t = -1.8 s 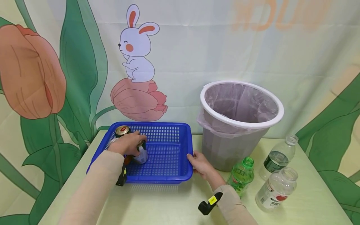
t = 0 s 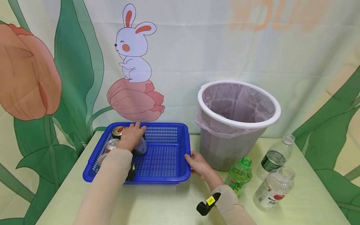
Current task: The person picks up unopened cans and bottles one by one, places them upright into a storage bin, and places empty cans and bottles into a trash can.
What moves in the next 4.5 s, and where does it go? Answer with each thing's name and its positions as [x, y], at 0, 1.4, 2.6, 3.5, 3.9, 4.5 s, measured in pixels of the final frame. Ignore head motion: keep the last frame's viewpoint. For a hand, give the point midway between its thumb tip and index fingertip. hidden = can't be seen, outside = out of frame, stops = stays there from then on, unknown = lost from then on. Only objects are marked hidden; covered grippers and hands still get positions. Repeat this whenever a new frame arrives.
left hand: [143, 132] [144, 132] [146, 132] [170, 118] [180, 108] [192, 101]
right hand: [180, 151] [180, 151] [184, 153] [188, 151] [190, 149] [202, 144]

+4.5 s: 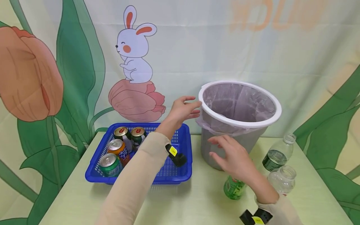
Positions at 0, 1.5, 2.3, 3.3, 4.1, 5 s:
clear bottle with red and white label: [281, 182] [281, 182] [281, 182] [281, 182] [272, 187] [272, 188]
right hand: [203, 144] [246, 144] [271, 151] [275, 176] [263, 180] [260, 182]

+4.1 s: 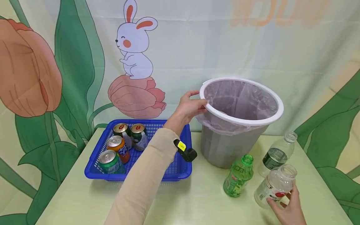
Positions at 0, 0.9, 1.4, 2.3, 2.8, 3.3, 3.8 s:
clear bottle with red and white label: [274, 187] [275, 187] [275, 187] [275, 186] [277, 183] [282, 177] [288, 169]
right hand: [263, 179] [260, 180] [259, 180] [258, 180] [260, 177] [263, 172] [269, 166]

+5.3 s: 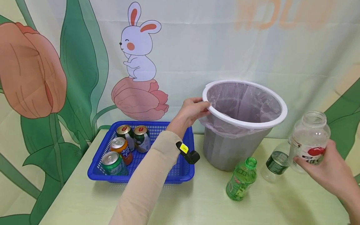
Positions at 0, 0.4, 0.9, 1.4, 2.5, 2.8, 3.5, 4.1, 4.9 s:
clear bottle with red and white label: [308, 143] [309, 132] [312, 114] [309, 100] [290, 78] [278, 79] [259, 80] [248, 83] [243, 88]
right hand: [283, 145] [283, 137] [285, 121] [280, 109] [266, 95] [260, 95] [249, 93] [241, 95] [237, 98]

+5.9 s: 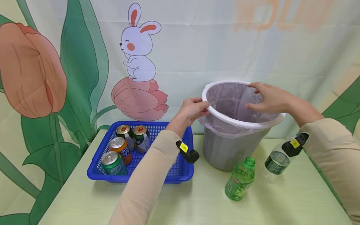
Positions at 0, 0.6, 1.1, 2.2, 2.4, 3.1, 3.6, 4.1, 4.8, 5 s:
right hand: [235, 97] [240, 100] [245, 105] [260, 122] [261, 125] [259, 133] [256, 139] [249, 150] [244, 160] [243, 162]

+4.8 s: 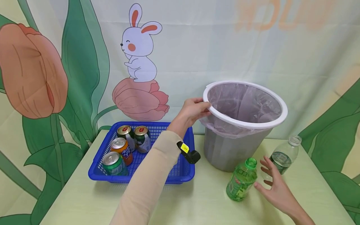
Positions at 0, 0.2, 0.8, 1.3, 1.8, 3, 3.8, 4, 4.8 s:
right hand: [246, 162] [245, 164] [243, 168] [238, 169] [234, 170] [229, 173] [227, 172] [227, 173] [230, 172]

